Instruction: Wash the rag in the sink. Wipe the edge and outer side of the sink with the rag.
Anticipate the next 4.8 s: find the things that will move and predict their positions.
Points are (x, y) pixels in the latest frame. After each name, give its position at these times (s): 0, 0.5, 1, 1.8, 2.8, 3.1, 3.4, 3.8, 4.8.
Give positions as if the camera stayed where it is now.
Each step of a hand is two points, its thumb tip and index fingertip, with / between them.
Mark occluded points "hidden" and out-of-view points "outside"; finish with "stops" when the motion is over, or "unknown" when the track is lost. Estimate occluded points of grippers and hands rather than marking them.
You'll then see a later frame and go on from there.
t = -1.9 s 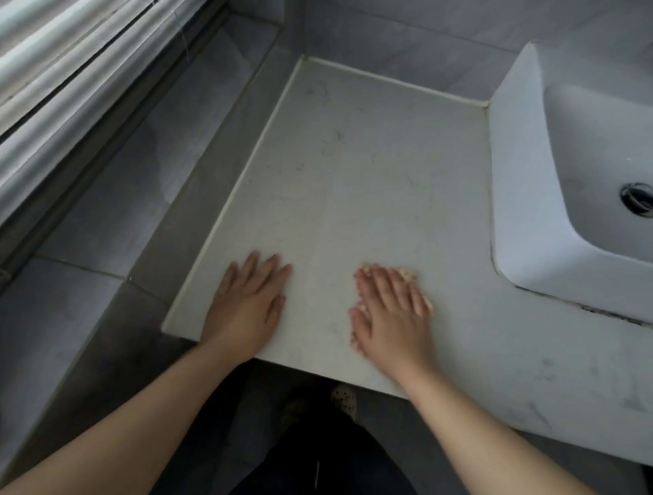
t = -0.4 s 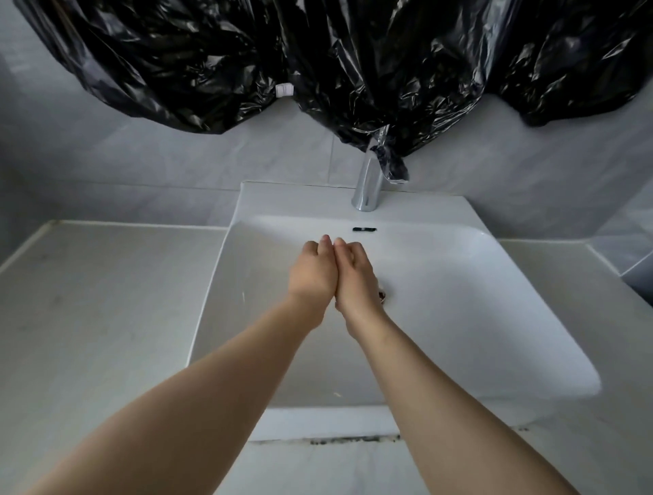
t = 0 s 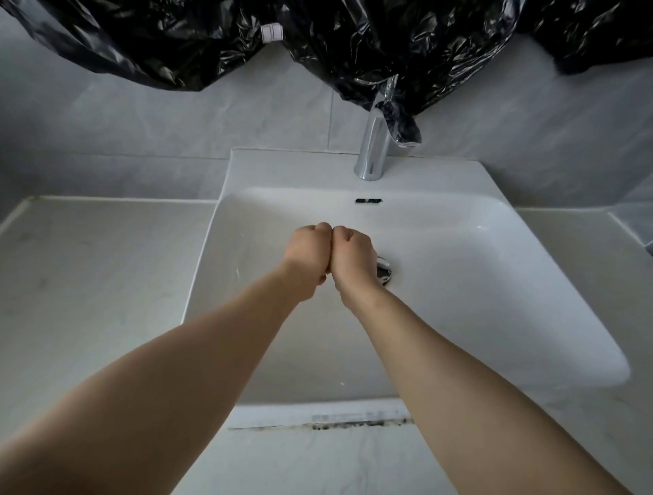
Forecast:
pink speckled rag: hidden (320, 258) (340, 236) (290, 178) (325, 163) (320, 158) (321, 163) (352, 160) (430, 170)
left hand: (323, 240)/(332, 248) (315, 223)/(319, 239) (319, 231)/(316, 236) (255, 163)/(247, 157) (230, 176)/(227, 187) (220, 179)/(225, 187) (221, 179)/(224, 186) (238, 179)/(235, 179) (362, 214)/(350, 166)
right hand: (340, 235)/(331, 250) (316, 236)/(324, 222) (340, 215)/(340, 223) (326, 154)/(321, 156) (276, 164)/(275, 152) (283, 159)/(278, 150) (275, 166)/(276, 154) (309, 161)/(312, 149) (387, 165)/(385, 152)

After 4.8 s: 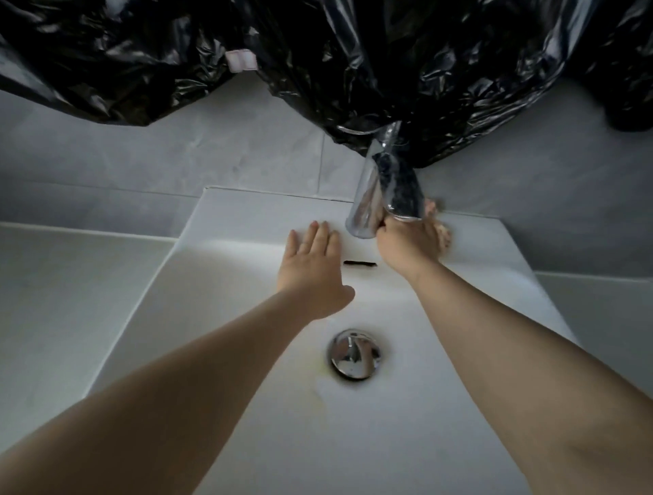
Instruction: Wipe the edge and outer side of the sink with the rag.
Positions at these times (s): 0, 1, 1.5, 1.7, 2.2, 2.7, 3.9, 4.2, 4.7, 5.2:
pink speckled rag: (436, 229) (464, 224) (498, 262) (513, 279) (556, 329) (537, 305) (519, 291) (514, 265) (517, 273) (507, 254)
left hand: (348, 279)/(337, 218) (420, 271)/(394, 248) (429, 271)/(416, 227) (427, 274)/(415, 229) (479, 283)/(478, 247) (508, 267)/(490, 242) (519, 272)/(487, 244) (526, 291)/(502, 252) (539, 320)/(526, 289) (540, 321)/(527, 289)
right hand: (384, 219)/(383, 201) (411, 233)/(401, 215) (477, 225)/(470, 217) (492, 252)/(485, 234) (545, 294)/(526, 286) (537, 273)/(512, 292) (518, 279)/(493, 285) (529, 275)/(489, 273) (527, 278)/(490, 276) (513, 250)/(489, 255)

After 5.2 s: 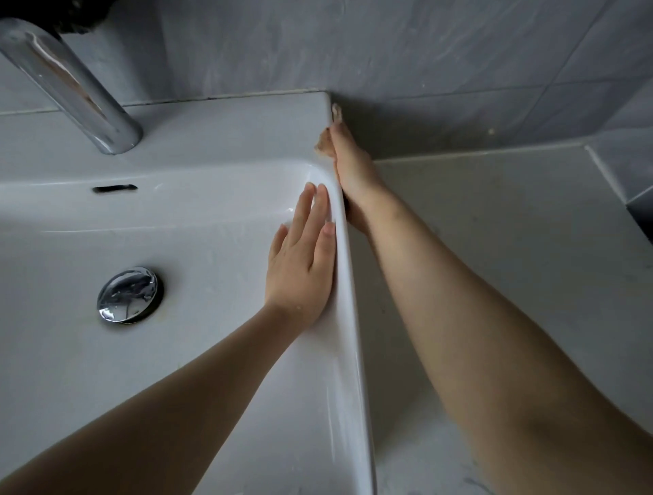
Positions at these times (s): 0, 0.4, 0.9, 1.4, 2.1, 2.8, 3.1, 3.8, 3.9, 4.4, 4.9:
pink speckled rag: (328, 142) (335, 136) (355, 254) (338, 179) (355, 282) (352, 275) (343, 241) (344, 228) (342, 217) (358, 287) (361, 408)
left hand: (326, 226)/(323, 186) (325, 225)/(322, 184) (330, 226)/(325, 185) (327, 249)/(335, 207) (327, 271)/(329, 229) (326, 267)/(330, 228) (329, 268)/(337, 234) (332, 275)/(346, 234) (341, 281)/(349, 239) (340, 316)/(337, 273) (344, 316)/(341, 271)
right hand: (332, 135)/(307, 148) (331, 125)/(299, 139) (346, 218)/(322, 205) (332, 191)/(326, 160) (360, 260)/(315, 251) (340, 257)/(317, 248) (330, 248)/(337, 204) (330, 244)/(338, 196) (329, 246)/(338, 199) (354, 296)/(323, 277) (366, 375)/(353, 339)

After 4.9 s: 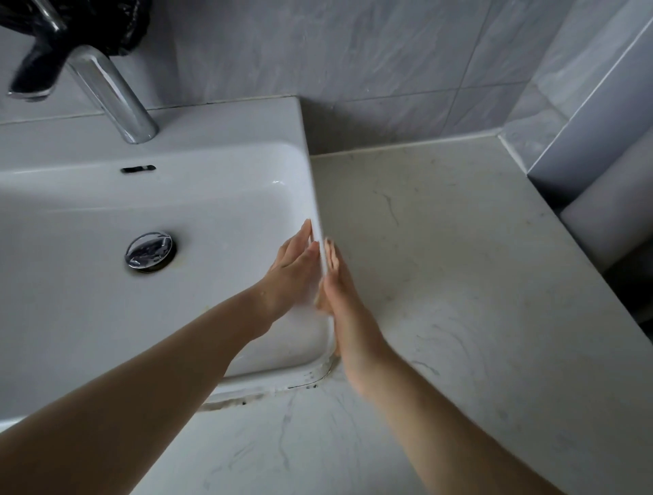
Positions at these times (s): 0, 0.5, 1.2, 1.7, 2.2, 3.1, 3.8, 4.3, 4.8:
pink speckled rag: (326, 286) (328, 319) (326, 346) (325, 313) (333, 326) (328, 321) (269, 366) (310, 372) (288, 389)
left hand: (314, 237)/(312, 214) (324, 341)/(326, 283) (303, 368)/(307, 363) (304, 367)/(309, 363) (302, 366)/(294, 361) (224, 384)/(247, 374) (206, 376)/(243, 361) (201, 375)/(237, 358) (196, 376)/(231, 360)
right hand: (329, 264)/(318, 241) (326, 283)/(322, 248) (322, 307)/(323, 267) (320, 295)/(318, 250) (331, 280)/(303, 279) (324, 323)/(339, 275) (299, 335)/(339, 305) (358, 327)/(331, 301) (322, 373)/(338, 337)

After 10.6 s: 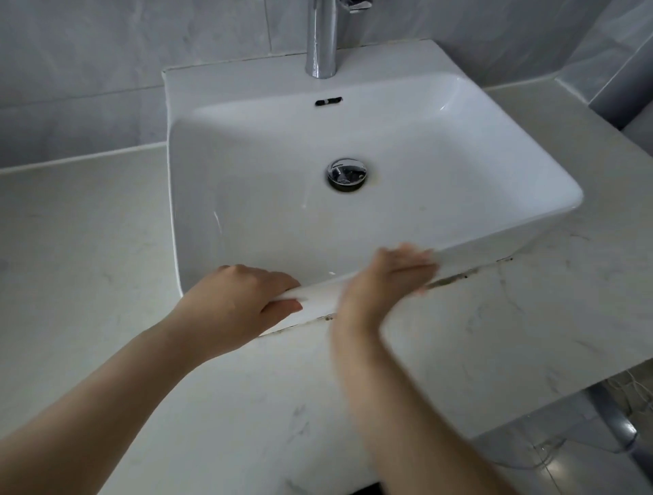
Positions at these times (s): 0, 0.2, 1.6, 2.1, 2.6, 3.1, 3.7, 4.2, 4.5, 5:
pink speckled rag: (413, 260) hidden (370, 286) (340, 282) (325, 275) (312, 318) (268, 314) (161, 289) (104, 351) (221, 321)
left hand: (298, 301)/(294, 296) (289, 302)/(291, 296) (229, 311)/(224, 296) (215, 310)/(207, 289) (213, 312)/(210, 293) (148, 287)/(209, 268) (154, 302)/(189, 264) (115, 274)/(161, 284) (49, 290)/(71, 320) (179, 277)/(221, 286)

